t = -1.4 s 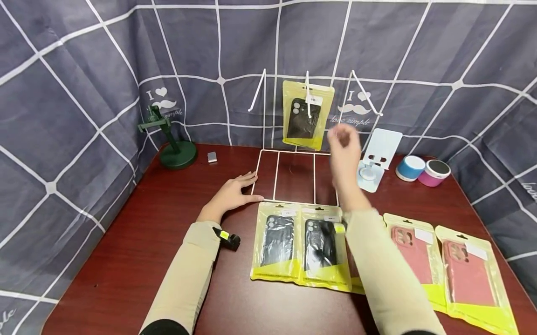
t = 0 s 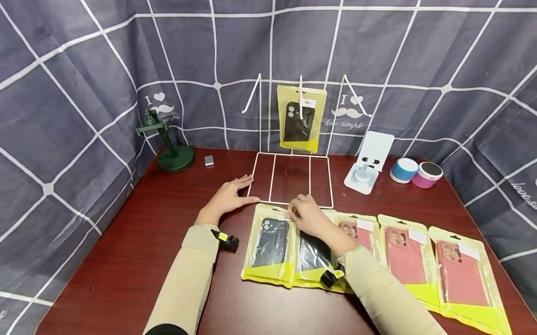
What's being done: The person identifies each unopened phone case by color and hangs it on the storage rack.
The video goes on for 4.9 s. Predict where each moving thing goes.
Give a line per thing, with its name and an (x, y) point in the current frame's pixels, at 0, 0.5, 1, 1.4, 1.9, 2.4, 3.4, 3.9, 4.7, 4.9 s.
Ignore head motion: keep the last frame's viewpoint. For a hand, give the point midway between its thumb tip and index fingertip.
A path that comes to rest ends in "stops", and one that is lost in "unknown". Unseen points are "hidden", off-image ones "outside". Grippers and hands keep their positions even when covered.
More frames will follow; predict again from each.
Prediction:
black phone case in yellow pouch: (271, 244) (269, 232) (279, 188) (293, 158) (301, 152) (300, 126) stops
right hand: (291, 213) (290, 198) (302, 166) (315, 128) (323, 119) (325, 108) (333, 110) (321, 197) (326, 220) (328, 217)

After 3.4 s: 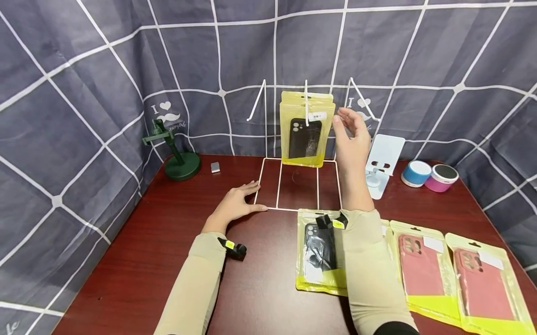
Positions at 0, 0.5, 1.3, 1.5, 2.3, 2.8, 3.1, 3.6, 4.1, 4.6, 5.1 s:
black phone case in yellow pouch: (321, 249) (321, 249) (317, 257) (317, 257) (323, 201) (308, 176) (310, 162) (306, 144) stops
right hand: (339, 114) (329, 203) (335, 226) (336, 223) (349, 175) (340, 132) (336, 128) (334, 118) (336, 117) (357, 127) (377, 208)

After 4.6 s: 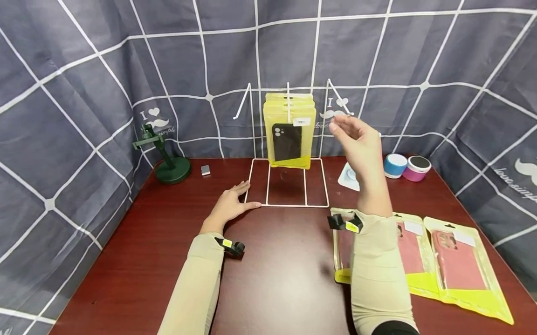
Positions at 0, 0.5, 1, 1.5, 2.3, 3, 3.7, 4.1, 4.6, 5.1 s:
pink phone case in yellow pouch: (347, 247) (347, 247) (357, 248) (354, 231) (363, 197) (352, 169) (353, 151) (340, 136) (336, 130) (338, 131)
right hand: (333, 123) (358, 197) (369, 216) (370, 195) (384, 167) (379, 135) (380, 112) (370, 108) stops

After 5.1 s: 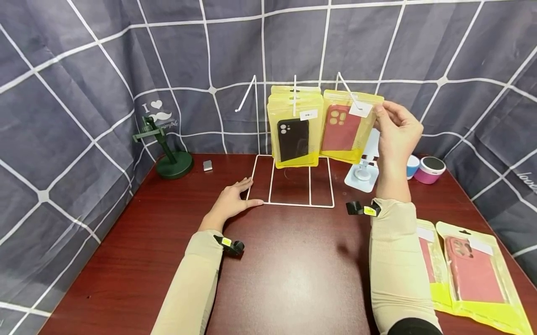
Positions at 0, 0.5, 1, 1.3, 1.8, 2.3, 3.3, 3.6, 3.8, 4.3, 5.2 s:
pink phone case in yellow pouch: (428, 262) (428, 262) (428, 262) (421, 266) (400, 257) (386, 251) (391, 200) (393, 200) (388, 198) (373, 171) (360, 153)
right hand: (381, 104) (393, 121) (401, 203) (425, 228) (411, 226) (398, 220) (417, 170) (413, 170) (414, 167) (410, 131) (396, 114)

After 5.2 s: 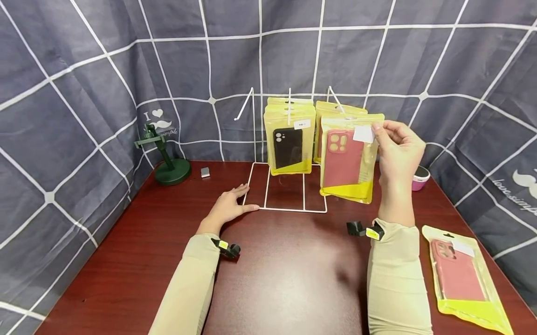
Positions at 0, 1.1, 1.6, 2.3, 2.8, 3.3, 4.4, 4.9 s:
pink phone case in yellow pouch: (348, 158) (346, 139) stops
pink phone case in yellow pouch: (461, 275) (461, 275) (461, 275) (424, 253) (411, 222) (388, 187) (368, 157) (354, 152)
right hand: (379, 124) (371, 119) (397, 140) (428, 237) (420, 202) (402, 172) (369, 138) (358, 136)

